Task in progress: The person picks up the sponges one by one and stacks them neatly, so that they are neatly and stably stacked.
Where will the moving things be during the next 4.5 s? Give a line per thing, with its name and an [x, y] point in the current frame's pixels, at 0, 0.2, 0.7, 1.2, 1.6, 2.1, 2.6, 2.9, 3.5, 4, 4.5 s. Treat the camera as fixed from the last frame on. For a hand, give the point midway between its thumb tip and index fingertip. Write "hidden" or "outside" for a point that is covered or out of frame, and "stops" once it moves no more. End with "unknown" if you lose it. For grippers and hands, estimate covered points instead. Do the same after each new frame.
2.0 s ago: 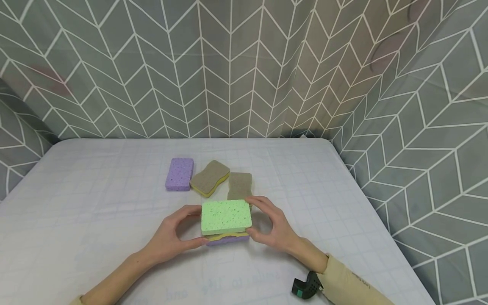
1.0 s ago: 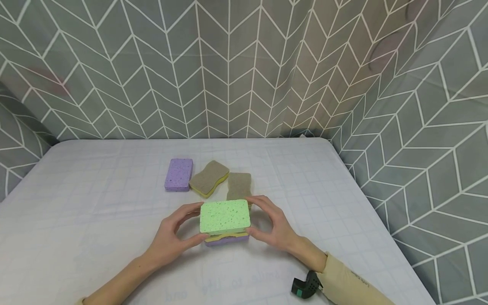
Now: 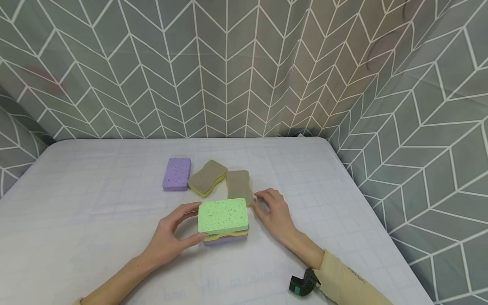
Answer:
yellow sponge with gray scouring pad: [239, 186] [242, 185] [245, 182] [247, 179] [247, 179] [247, 179] [246, 178] [247, 178] stops
right hand: [252, 202] [256, 198] [262, 191] [266, 185] [266, 185] [257, 188] [257, 188] [259, 186] [260, 185] stops

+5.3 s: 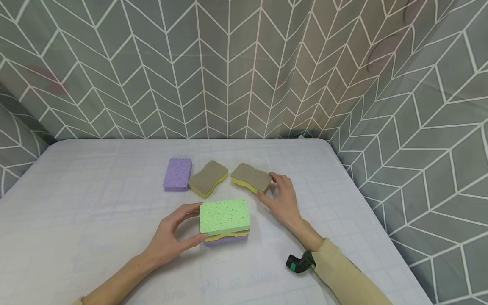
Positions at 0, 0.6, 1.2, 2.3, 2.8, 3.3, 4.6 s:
yellow sponge with gray scouring pad: [251, 178] [252, 177] [251, 178] [243, 187] [239, 192] [234, 199] [227, 209]
right hand: [262, 184] [265, 184] [265, 184] [259, 191] [257, 194] [252, 199] [246, 207]

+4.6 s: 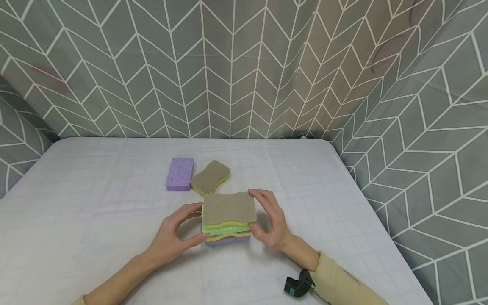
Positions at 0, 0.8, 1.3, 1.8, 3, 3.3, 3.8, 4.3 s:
left hand: [203, 223] [195, 211] [188, 200] [185, 189] [195, 187] [193, 184] [190, 180] [187, 180]

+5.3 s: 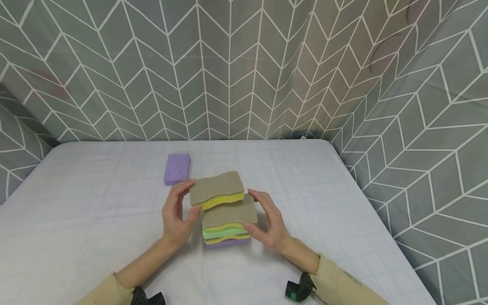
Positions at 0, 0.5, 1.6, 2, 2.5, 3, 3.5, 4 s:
yellow sponge with gray scouring pad: [217, 190] [223, 198] [229, 206] stops
left hand: [193, 195] [198, 203] [204, 209] [203, 210] [202, 210] [202, 209] [191, 196] [174, 176]

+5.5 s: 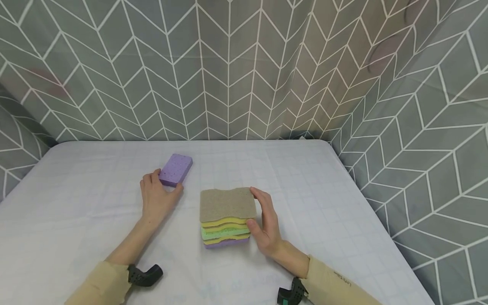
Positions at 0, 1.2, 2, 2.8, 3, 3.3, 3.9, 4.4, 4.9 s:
purple sponge: [175, 169] [199, 175] [201, 174] [200, 175] [202, 176] [205, 181] [212, 187] [220, 195] hidden
left hand: [164, 179] [182, 180] [182, 180] [181, 179] [182, 180] [185, 184] [191, 189] [196, 195] unknown

